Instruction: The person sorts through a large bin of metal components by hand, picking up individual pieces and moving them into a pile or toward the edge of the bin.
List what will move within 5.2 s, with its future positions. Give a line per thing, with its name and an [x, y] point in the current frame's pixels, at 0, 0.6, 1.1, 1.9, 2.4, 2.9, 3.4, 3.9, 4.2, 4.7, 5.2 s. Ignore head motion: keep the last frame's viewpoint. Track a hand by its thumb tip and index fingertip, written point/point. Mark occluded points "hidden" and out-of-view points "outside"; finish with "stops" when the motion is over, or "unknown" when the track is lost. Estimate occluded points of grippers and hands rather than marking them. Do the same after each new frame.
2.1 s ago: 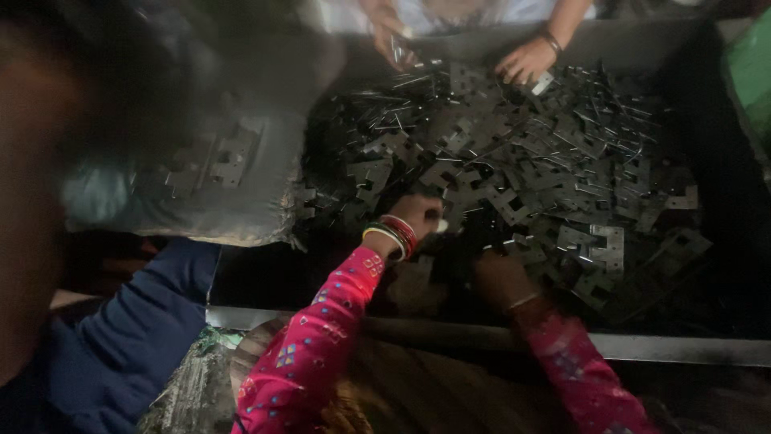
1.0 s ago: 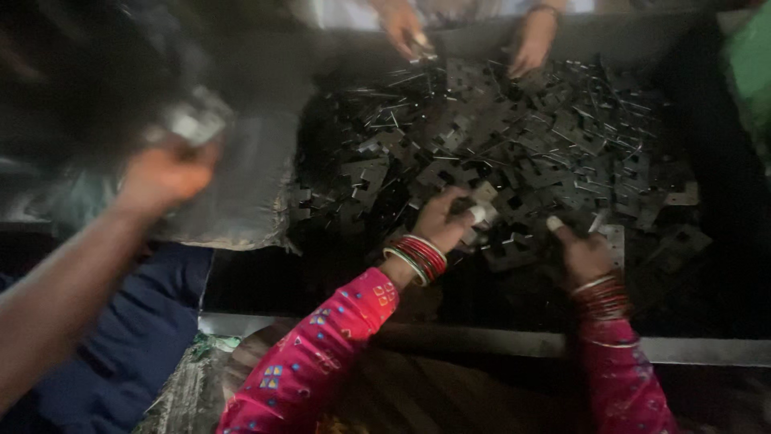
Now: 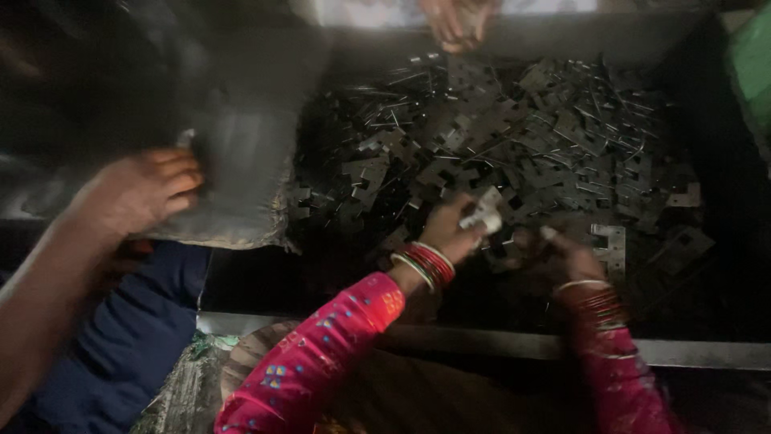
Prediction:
notched metal hinge leaf: [484, 211] [316, 191] [177, 174] hidden hidden hidden hidden hidden hidden hidden hidden
notched metal hinge leaf: hidden hidden hidden [436, 229] [450, 221] [478, 229] [334, 204] [189, 179] [189, 179] hidden hidden
dark metal hinge leaf: hidden hidden [524, 251] [464, 248] [502, 220] [496, 235] hidden hidden hidden hidden hidden
dark metal hinge leaf: hidden hidden hidden hidden hidden hidden hidden hidden [576, 243] [492, 270] [491, 248]
notched metal hinge leaf: hidden hidden hidden hidden hidden hidden hidden hidden hidden [413, 271] [443, 239]
left hand: [489, 226]/[483, 208] [202, 143]/[205, 148] [434, 235]/[430, 233] [439, 210]/[435, 201] [447, 200]/[444, 192] [513, 260]/[484, 215] [211, 138]/[206, 137] [404, 195]/[394, 199] [434, 304]/[430, 291] [418, 256]/[417, 249] [456, 222]/[455, 208]
right hand: [547, 230]/[531, 237] [503, 278]/[502, 250] [531, 231]/[523, 228] [461, 261]/[476, 255] [486, 232]/[494, 226] [513, 227]/[495, 231] [516, 254]/[522, 228] [520, 247]/[518, 231] [633, 203]/[579, 203] [474, 288]/[475, 281] [513, 235]/[501, 238]

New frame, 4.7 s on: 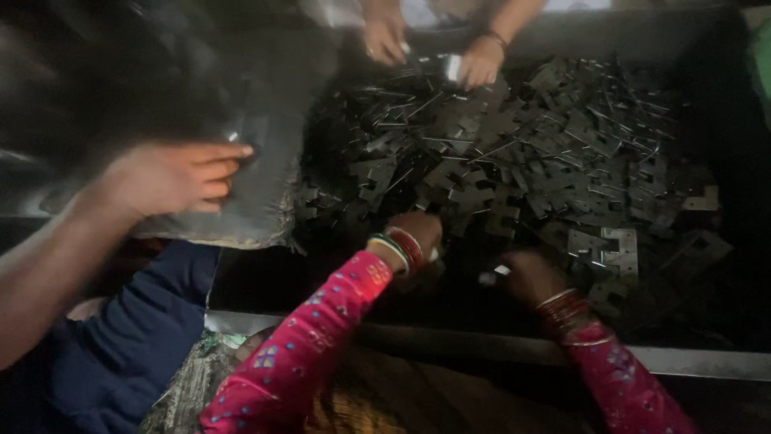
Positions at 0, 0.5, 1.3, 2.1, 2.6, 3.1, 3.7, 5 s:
dark metal hinge leaf: [504, 268] [503, 244] hidden hidden hidden hidden hidden hidden
notched metal hinge leaf: [424, 268] [454, 235] [198, 186] hidden hidden hidden hidden hidden
metal hinge leaf with holes: hidden hidden [498, 218] [538, 212] [507, 208] [497, 234] [192, 183] [233, 164]
notched metal hinge leaf: hidden hidden hidden [418, 264] [439, 221] [480, 230] hidden hidden
notched metal hinge leaf: hidden hidden hidden hidden hidden hidden [404, 274] [440, 216]
left hand: [429, 253]/[428, 246] [466, 218]/[466, 205] [248, 136]/[225, 119] [414, 229]/[412, 221] [425, 206]/[434, 183] [511, 258]/[503, 223] [250, 141]/[240, 131] [430, 219]/[431, 211]
right hand: [485, 285]/[486, 278] [525, 232]/[512, 234] [494, 244]/[497, 215] [517, 227]/[515, 206] [490, 217]/[497, 213] [520, 215]/[503, 217] [514, 262]/[526, 243] [477, 260]/[490, 250]

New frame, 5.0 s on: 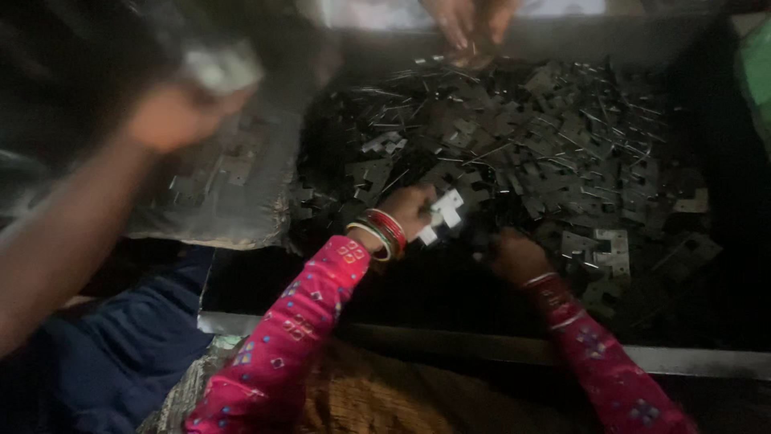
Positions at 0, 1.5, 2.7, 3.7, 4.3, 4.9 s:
notched metal hinge leaf: [441, 215] hidden [229, 150] hidden hidden hidden
left hand: [432, 218]/[432, 210] [278, 128]/[279, 129] [399, 232]/[397, 230] [460, 236]/[458, 225] [230, 136]/[227, 130] [439, 207]/[438, 200]
right hand: [478, 258]/[490, 249] [547, 285]/[563, 261] [460, 263]/[466, 252] [495, 245]/[498, 244] [589, 228]/[608, 225] [724, 236]/[669, 216]

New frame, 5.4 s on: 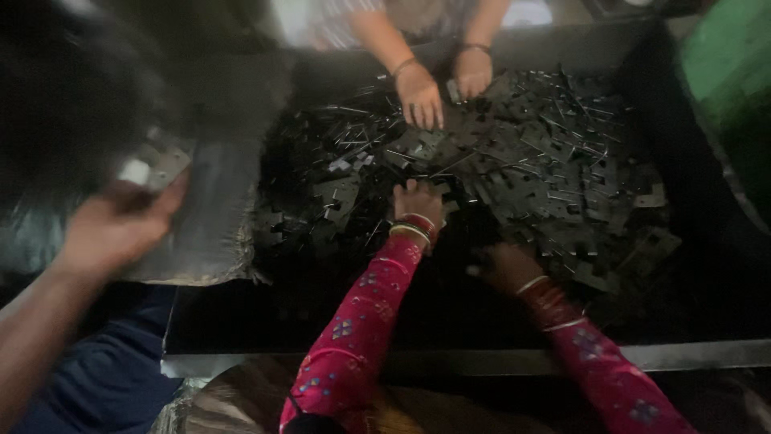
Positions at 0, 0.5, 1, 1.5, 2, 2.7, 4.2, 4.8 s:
dark metal hinge leaf: [484, 259] [515, 241] [502, 236] [289, 140] [182, 176] [182, 176] hidden hidden
notched metal hinge leaf: [431, 199] [425, 214] [439, 212] [288, 144] hidden hidden hidden hidden
metal hinge leaf with holes: hidden hidden hidden hidden [557, 217] [555, 236] [497, 244] hidden
notched metal hinge leaf: hidden hidden hidden hidden [403, 218] [409, 209] [430, 197] hidden
left hand: [437, 215]/[433, 201] [417, 214]/[416, 204] [447, 249]/[441, 214] [300, 166]/[300, 141] [297, 164]/[288, 159] [407, 227]/[397, 213] [414, 215]/[414, 201] [248, 144]/[216, 126]
right hand: [471, 262]/[481, 245] [489, 256]/[494, 254] [492, 240]/[480, 238] [531, 256]/[551, 241] [580, 225]/[589, 219] [579, 230]/[572, 221] [489, 254]/[483, 233] [529, 302]/[529, 287]

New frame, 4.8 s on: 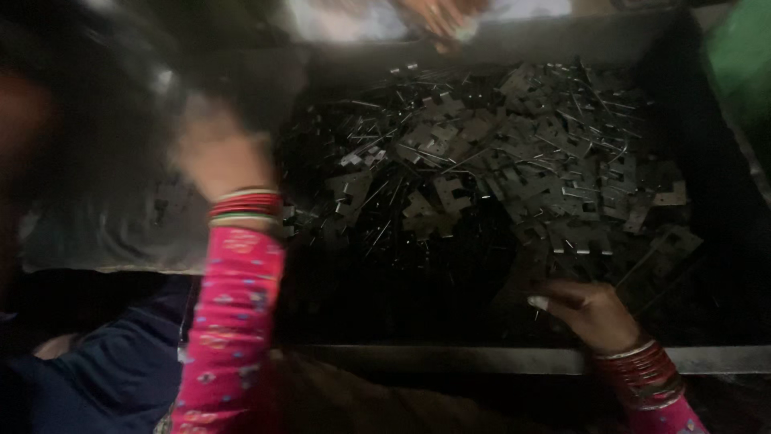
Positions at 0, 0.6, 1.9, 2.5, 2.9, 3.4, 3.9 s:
metal hinge leaf with holes: hidden [565, 225] [486, 236] [204, 157] [190, 171] [190, 171] hidden
notched metal hinge leaf: [453, 193] [453, 193] [453, 193] [453, 193] [453, 193] [444, 189] [409, 163]
left hand: [259, 143]/[227, 124] [422, 220]/[420, 211] [490, 256]/[467, 222] [188, 157]/[176, 151] [425, 198]/[430, 184] [450, 207]/[451, 191] [367, 137]/[376, 135]
right hand: [540, 303]/[541, 288] [551, 235]/[543, 221] [508, 225]/[491, 232] [507, 244]/[521, 224] [592, 204]/[589, 198] [504, 232]/[513, 219] [549, 211]/[559, 208]

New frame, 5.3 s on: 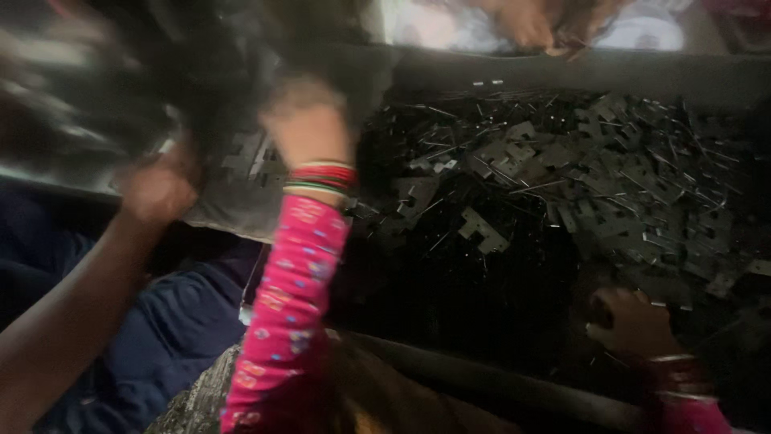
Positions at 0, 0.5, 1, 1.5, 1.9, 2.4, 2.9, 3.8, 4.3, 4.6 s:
notched metal hinge leaf: [483, 231] [489, 232] [496, 214] [504, 194] [512, 176] [517, 218] [420, 191] [278, 153] hidden hidden
dark metal hinge leaf: hidden [721, 298] [702, 284] [685, 270] [672, 260] [571, 276] hidden hidden hidden hidden
dark metal hinge leaf: hidden hidden hidden hidden hidden hidden hidden hidden [693, 296] [563, 334]
notched metal hinge leaf: hidden [417, 190] [417, 190] [417, 190] hidden hidden hidden [414, 184] [447, 190] [497, 229]
left hand: [320, 107]/[299, 91] [484, 239]/[496, 219] [478, 226]/[478, 217] [480, 233]/[467, 228] [473, 143]/[501, 161] [501, 242]/[501, 229] [337, 148]/[320, 134] [418, 205]/[416, 191] [448, 181]/[431, 185] [486, 219]/[485, 219]
right hand: [592, 331]/[600, 298] outside/[728, 262] [516, 290]/[526, 293] [516, 301]/[526, 300] [634, 263]/[632, 253] [551, 281]/[552, 263] [555, 332]/[547, 294] [576, 338]/[559, 300] [711, 286]/[692, 259] [557, 345]/[545, 333]

